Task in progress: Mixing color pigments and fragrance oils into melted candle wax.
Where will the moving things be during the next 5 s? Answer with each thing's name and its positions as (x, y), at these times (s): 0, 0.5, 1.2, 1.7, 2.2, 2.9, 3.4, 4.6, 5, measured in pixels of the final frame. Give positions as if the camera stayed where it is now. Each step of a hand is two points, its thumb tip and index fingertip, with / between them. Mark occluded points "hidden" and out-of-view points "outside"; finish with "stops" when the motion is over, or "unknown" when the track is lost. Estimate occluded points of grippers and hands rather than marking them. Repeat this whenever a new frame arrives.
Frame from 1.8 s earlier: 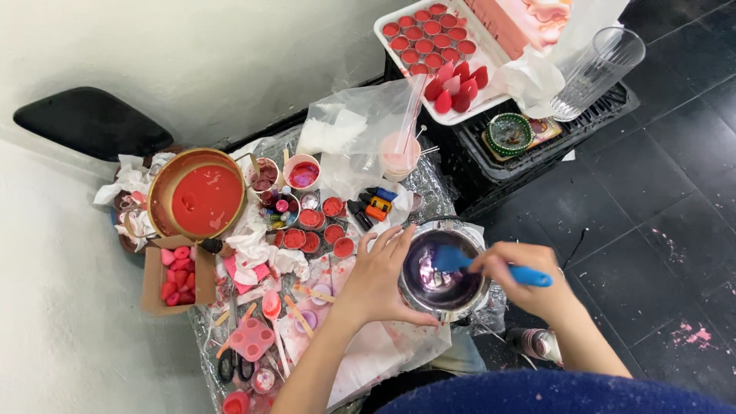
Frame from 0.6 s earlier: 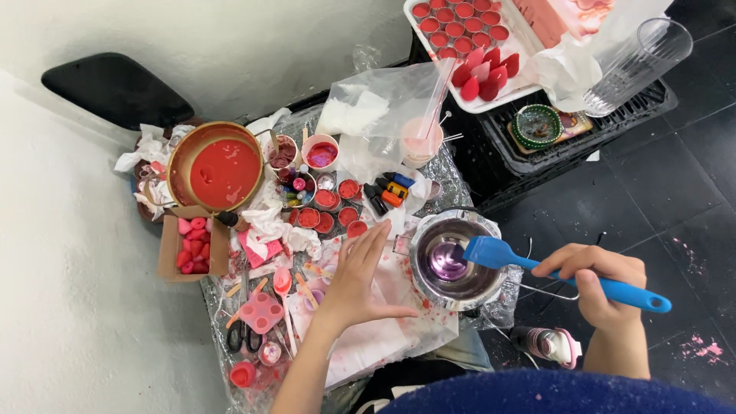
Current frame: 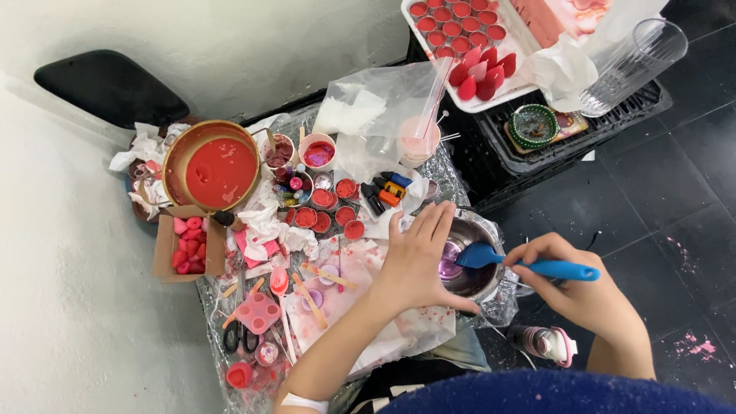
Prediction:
blue silicone spatula: (527, 265) (502, 249) (480, 256) (494, 262) (497, 257) (477, 245) stops
left hand: (476, 316)/(449, 205) (458, 324)/(450, 200) (446, 320)/(455, 203) (439, 323)/(431, 207) (441, 323)/(420, 214) (444, 322)/(423, 217) (434, 307)/(418, 212) (355, 185)/(348, 166) (384, 163)/(374, 147)
right hand: (519, 271)/(527, 265) (510, 266)/(504, 260) (473, 271)/(479, 267) (487, 273)/(493, 268) (495, 247)/(496, 250) (526, 234)/(563, 194) (464, 271)/(456, 259) (415, 129)/(417, 132) (389, 151)/(382, 154)

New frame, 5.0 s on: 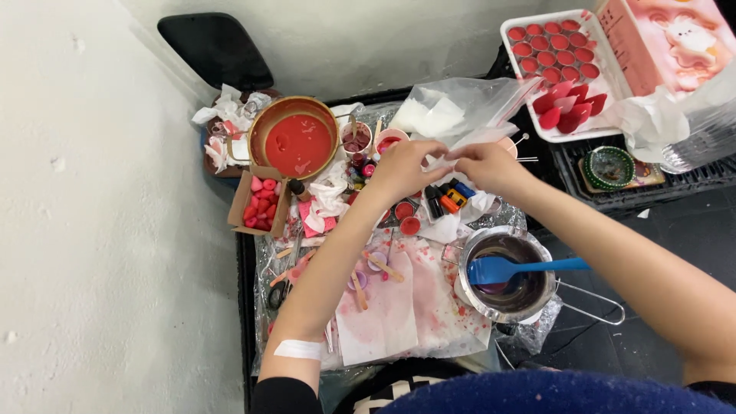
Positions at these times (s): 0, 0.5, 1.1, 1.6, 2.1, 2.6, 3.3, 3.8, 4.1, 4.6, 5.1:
small translucent mold: hidden hidden hidden hidden hidden hidden (418, 252) (396, 317) (398, 312) hidden hidden
left hand: (454, 172)/(447, 155) (443, 161)/(435, 162) (441, 167)/(437, 168) (435, 166)/(431, 167) (430, 164)/(427, 165) (425, 160)/(419, 163) (415, 276)/(412, 241) (396, 337)/(385, 304) (395, 327)/(384, 296) (416, 331)/(387, 280) (507, 337)/(475, 234)
right hand: (456, 163)/(448, 164) (453, 168)/(450, 166) (434, 179)/(433, 176) (428, 180)/(424, 172) (431, 174)/(428, 166) (453, 170)/(447, 166) (422, 264)/(416, 242) (407, 322)/(403, 309) (410, 324)/(401, 301) (439, 333)/(441, 298) (593, 266)/(605, 266)

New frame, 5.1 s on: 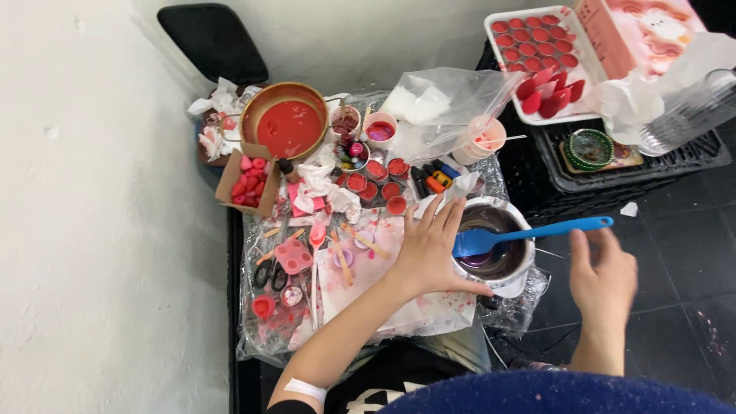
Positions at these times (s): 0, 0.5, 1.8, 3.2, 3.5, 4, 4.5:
blue silicone spatula: (531, 233) (557, 252) (514, 226) (524, 263) (533, 262) (528, 276) (569, 243)
left hand: (488, 298)/(458, 200) (491, 298)/(464, 192) (479, 290)/(495, 190) (466, 293)/(479, 196) (467, 295)/(478, 197) (469, 297)/(480, 196) (479, 302)/(487, 198)
right hand: (574, 234)/(586, 235) (560, 254)/(574, 242) (510, 241)/(507, 231) (523, 272)/(519, 265) (527, 265)/(525, 261) (518, 282)/(521, 277) (565, 242)/(564, 235)

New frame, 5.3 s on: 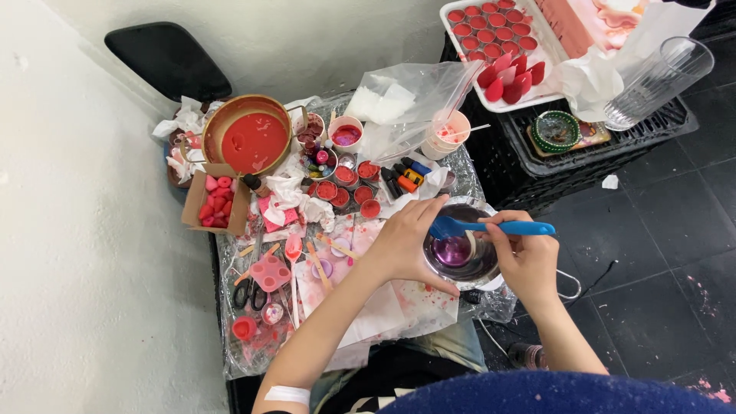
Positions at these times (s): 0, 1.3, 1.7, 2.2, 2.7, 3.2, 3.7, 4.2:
blue silicone spatula: (489, 228) (479, 246) (488, 241) (476, 267) (499, 273) (506, 283) (526, 256) (519, 252)
left hand: (455, 294)/(443, 196) (449, 294)/(448, 198) (452, 296)/(450, 198) (451, 295)/(447, 199) (450, 296)/(444, 197) (450, 298)/(443, 198) (462, 299)/(435, 191) (458, 298)/(444, 181)
right hand: (492, 225)/(491, 221) (474, 243)/(474, 245) (482, 238)/(489, 236) (468, 269)/(471, 276) (494, 278)/(495, 275) (496, 277)/(491, 278) (507, 252)/(519, 247) (502, 256)/(518, 251)

